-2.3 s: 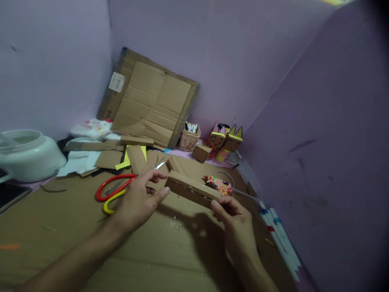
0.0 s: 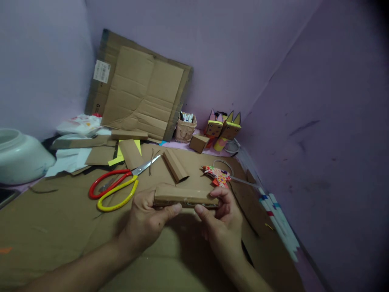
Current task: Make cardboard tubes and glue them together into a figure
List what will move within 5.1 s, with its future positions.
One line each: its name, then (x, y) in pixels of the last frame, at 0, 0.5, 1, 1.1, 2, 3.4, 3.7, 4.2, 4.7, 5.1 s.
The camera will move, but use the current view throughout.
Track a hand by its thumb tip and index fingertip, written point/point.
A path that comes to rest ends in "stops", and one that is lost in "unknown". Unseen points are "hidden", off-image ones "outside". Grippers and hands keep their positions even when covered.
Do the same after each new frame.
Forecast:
brown cardboard tube: (186, 199) (186, 197) (196, 190) (199, 188) (193, 191) (166, 235) (186, 198) (182, 195) (195, 186) (191, 188)
left hand: (182, 205)/(183, 202) (181, 203)/(183, 199) (180, 200)/(183, 195) (174, 199)/(178, 189) (172, 193)/(173, 193) (189, 221)/(188, 231) (178, 202)/(182, 195) (172, 197)/(174, 186) (168, 193)/(162, 189) (176, 197)/(180, 194)
right hand: (195, 203)/(211, 197) (202, 200)/(219, 208) (206, 193)/(218, 190) (207, 192)/(217, 187) (205, 196)/(220, 194) (178, 235)/(181, 191) (192, 206)/(201, 180) (194, 199)/(200, 178) (212, 187)/(221, 178) (207, 192)/(215, 183)

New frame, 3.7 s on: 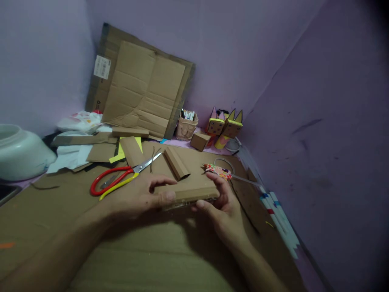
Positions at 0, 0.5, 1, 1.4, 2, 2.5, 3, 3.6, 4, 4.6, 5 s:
brown cardboard tube: (187, 195) (183, 192) (197, 183) (192, 185) (188, 193) (182, 194) (182, 193) (183, 193) (183, 192) (187, 195) (189, 195)
left hand: (179, 199)/(183, 193) (173, 194)/(175, 183) (169, 190)/(163, 186) (177, 194)/(181, 191) (177, 194)/(178, 197) (182, 198)/(178, 197) (179, 193)/(178, 192) (178, 190)/(177, 189) (178, 190)/(177, 188) (178, 186)/(171, 205) (178, 186)/(172, 206)
right hand: (193, 204)/(202, 178) (195, 196)/(201, 176) (213, 185)/(222, 175) (208, 189)/(216, 181) (192, 198)/(204, 178) (188, 203)/(198, 187) (193, 196)/(202, 188) (197, 193)/(206, 196) (198, 193)/(207, 197) (204, 189)/(213, 193) (217, 181)/(212, 181)

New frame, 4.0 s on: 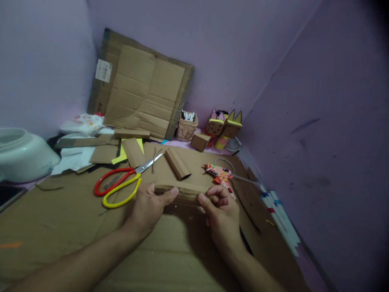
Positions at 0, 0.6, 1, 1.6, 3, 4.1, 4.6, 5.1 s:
brown cardboard tube: (185, 191) (188, 194) (191, 195) (192, 194) (186, 195) (188, 200) (188, 203) (184, 192)
left hand: (180, 189)/(179, 188) (179, 186)/(173, 204) (180, 185)/(174, 205) (183, 192)/(181, 215) (175, 187)/(174, 213) (178, 192)/(169, 216) (185, 201)/(174, 226) (173, 184)/(168, 208)
right hand: (199, 193)/(208, 196) (205, 188)/(214, 193) (218, 180)/(213, 181) (194, 199)/(204, 177) (209, 186)/(212, 184) (192, 203)/(196, 187) (201, 190)/(196, 202) (208, 190)/(214, 179)

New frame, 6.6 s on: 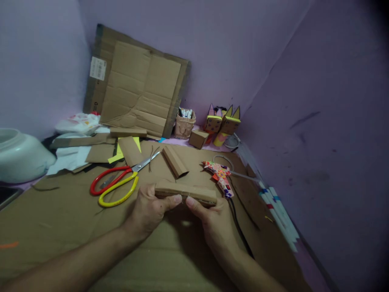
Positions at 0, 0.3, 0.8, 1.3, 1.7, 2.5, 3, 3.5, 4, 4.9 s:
brown cardboard tube: (185, 195) (191, 185) (164, 163) (165, 165) (166, 164) (179, 180) (186, 184) (181, 188) (184, 201) (182, 208)
left hand: (182, 198)/(182, 192) (182, 186)/(180, 192) (159, 162)/(158, 171) (161, 165)/(159, 176) (161, 168)/(159, 177) (173, 182)/(170, 189) (178, 186)/(174, 198) (186, 210)/(183, 166) (181, 213)/(191, 199) (175, 221)/(192, 201)
right hand: (185, 198)/(185, 192) (197, 187)/(192, 183) (163, 227)/(173, 191) (169, 209)/(178, 185) (164, 247)/(148, 241) (192, 186)/(203, 164) (200, 184)/(206, 175) (200, 185)/(197, 178) (179, 223)/(189, 176) (190, 217)/(194, 225)

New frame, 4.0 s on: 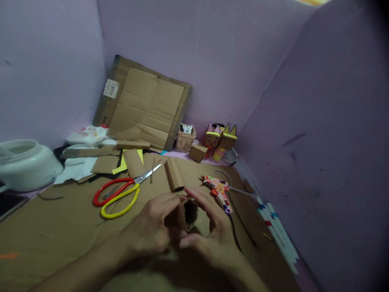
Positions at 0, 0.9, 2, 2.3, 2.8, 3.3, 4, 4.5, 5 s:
brown cardboard tube: (185, 214) (183, 221) (184, 212) (185, 209) (180, 197) (151, 179) (175, 193) stops
brown cardboard tube: (174, 175) (174, 175) (174, 175) (174, 175) (174, 175) (171, 169) (191, 193) (194, 196) (194, 197)
left hand: (182, 227)/(191, 212) (175, 235)/(192, 214) (183, 224)/(195, 209) (183, 226)/(189, 201) (183, 214)/(184, 192) (161, 178)/(157, 172) (180, 212)/(180, 196) (179, 213)/(183, 199) (181, 213)/(181, 200)
right hand: (180, 236)/(190, 190) (190, 230)/(194, 238) (195, 220)/(193, 223) (187, 228)/(198, 189) (196, 214)/(197, 184) (164, 178)/(173, 174) (185, 210)/(182, 187) (182, 214)/(182, 199) (182, 213)/(185, 206)

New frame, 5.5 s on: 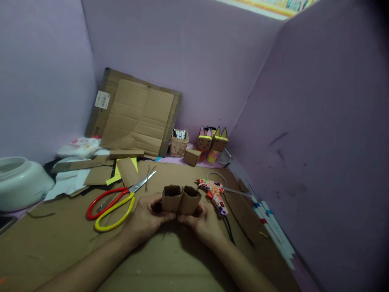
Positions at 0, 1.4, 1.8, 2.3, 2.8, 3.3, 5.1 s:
brown cardboard tube: (171, 200) (173, 205) (172, 205) (165, 196) (170, 202) (170, 201) (163, 192)
narrow folded cardboard strip: (126, 153) (126, 153) (126, 153) (126, 153) (126, 153) (126, 153) (134, 144)
left hand: (177, 215)/(175, 207) (170, 201)/(178, 195) (171, 201)/(178, 195) (162, 191)/(169, 185) (170, 199)/(177, 192) (170, 197)/(177, 194) (142, 143)/(141, 142)
right hand: (176, 219)/(179, 207) (198, 204)/(194, 199) (196, 202)/(190, 197) (196, 210)/(189, 191) (194, 210)/(189, 192) (194, 210)/(188, 192) (190, 199)/(188, 189)

